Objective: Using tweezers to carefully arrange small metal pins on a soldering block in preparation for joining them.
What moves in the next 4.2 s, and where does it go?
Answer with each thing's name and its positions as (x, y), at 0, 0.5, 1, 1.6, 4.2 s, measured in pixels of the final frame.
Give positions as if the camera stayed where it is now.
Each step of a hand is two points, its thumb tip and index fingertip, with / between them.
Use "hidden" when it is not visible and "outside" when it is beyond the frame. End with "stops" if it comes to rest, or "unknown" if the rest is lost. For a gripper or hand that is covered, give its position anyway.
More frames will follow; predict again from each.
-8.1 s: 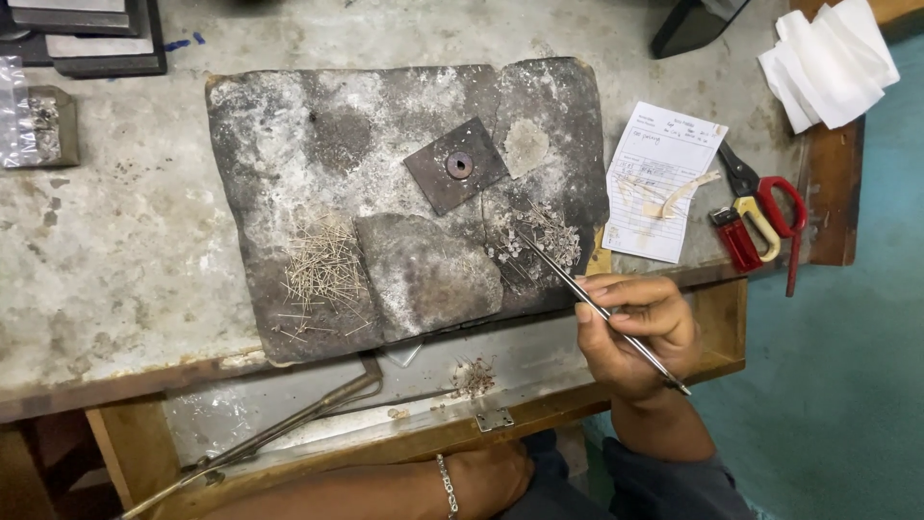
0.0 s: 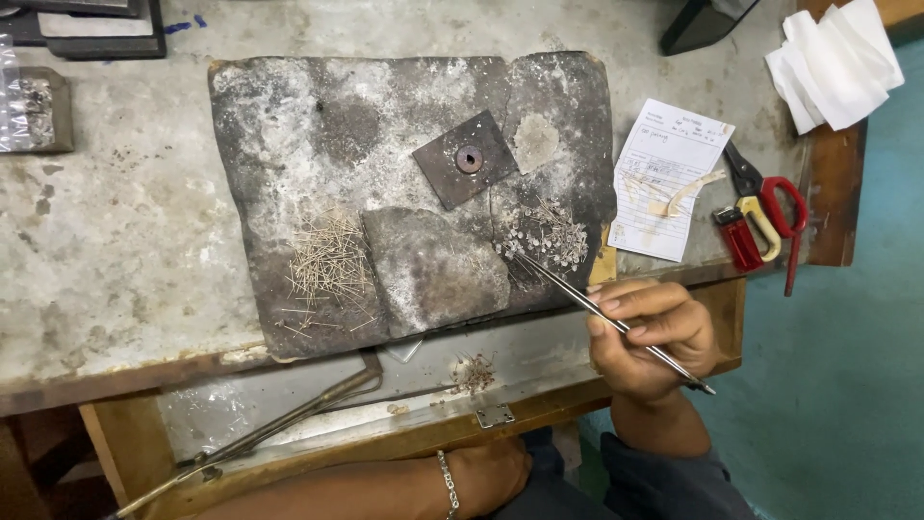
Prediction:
long steel tweezers: (615, 324) (577, 339) (576, 340) (649, 336) (630, 337)
right hand: (589, 320)/(634, 340) (557, 346)/(601, 357) (559, 355)/(593, 357) (620, 329)/(669, 336) (601, 327)/(647, 346)

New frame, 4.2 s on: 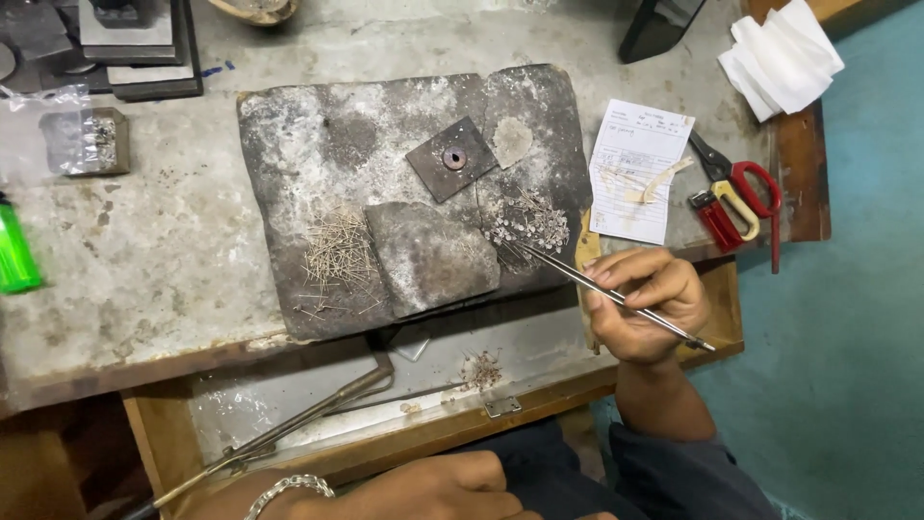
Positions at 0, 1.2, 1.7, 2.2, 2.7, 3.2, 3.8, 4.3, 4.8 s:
long steel tweezers: (616, 296) (604, 287) (560, 308) (606, 289) (576, 304) (570, 308) (601, 294) (637, 282) (640, 285)
right hand: (590, 291)/(632, 303) (578, 283)/(615, 293) (548, 317)/(574, 320) (588, 295)/(633, 293) (558, 317)/(599, 310) (554, 317)/(584, 320) (584, 298)/(628, 299) (614, 277)/(658, 277) (608, 276)/(647, 276)

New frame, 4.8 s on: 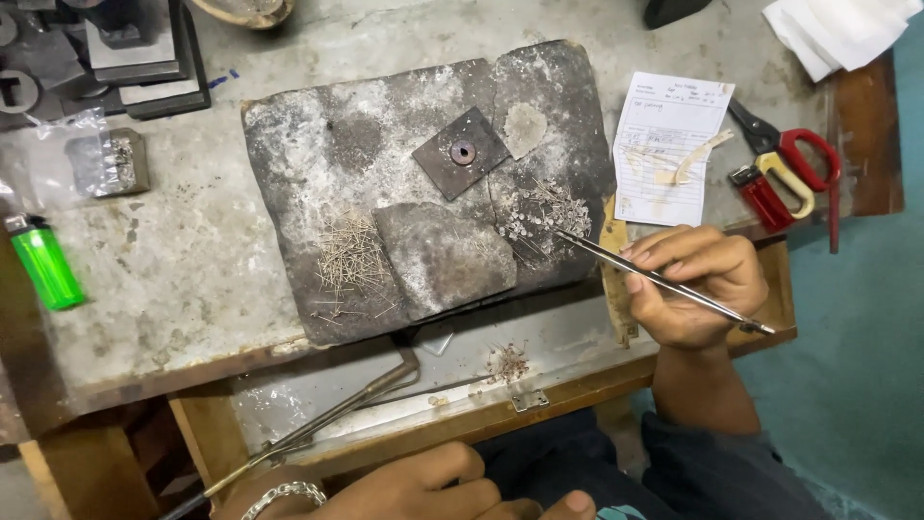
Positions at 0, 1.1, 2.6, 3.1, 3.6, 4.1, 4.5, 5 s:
long steel tweezers: (664, 282) (655, 275) (657, 278) (653, 273) (623, 296) (583, 314) (602, 316) (657, 280)
right hand: (629, 273)/(672, 272) (620, 269)/(668, 274) (618, 269)/(667, 275) (620, 269)/(673, 275) (597, 302)/(649, 302) (559, 321)/(597, 324) (573, 322)/(617, 320) (621, 270)/(669, 280)

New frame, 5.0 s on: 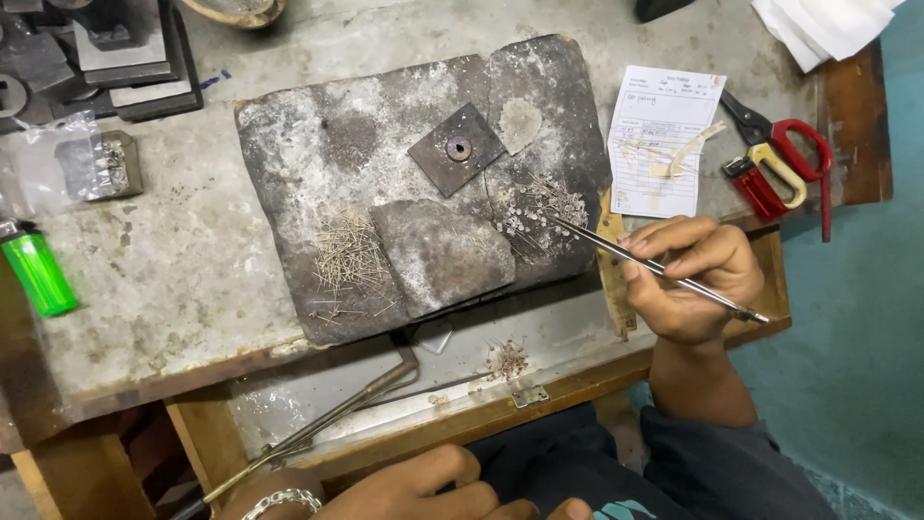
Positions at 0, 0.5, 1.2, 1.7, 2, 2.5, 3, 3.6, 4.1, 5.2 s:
long steel tweezers: (660, 270) (660, 271) (647, 270) (657, 269) (624, 281) (584, 300) (584, 304) (569, 308) (616, 295) (646, 264)
right hand: (624, 260)/(672, 269) (621, 263)/(669, 268) (611, 263)/(660, 274) (623, 262)/(669, 272) (600, 286)/(648, 288) (565, 309)/(602, 307) (560, 312)/(603, 309) (547, 321)/(592, 318) (593, 299)/(636, 297) (617, 260)/(659, 270)

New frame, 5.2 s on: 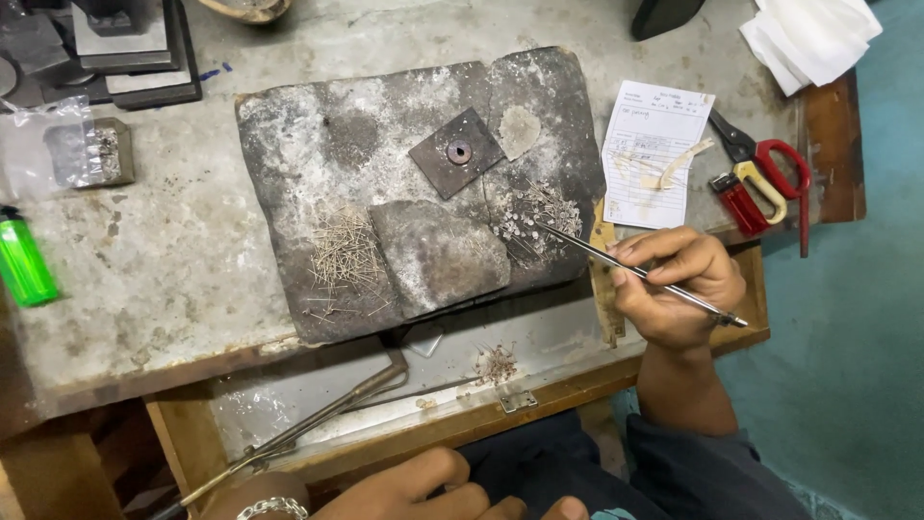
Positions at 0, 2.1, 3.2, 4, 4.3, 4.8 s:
long steel tweezers: (641, 273) (623, 281) (637, 274) (639, 274) (632, 270) (626, 269)
left hand: outside/(577, 488) outside outside outside (504, 517)/outside (507, 519)/outside

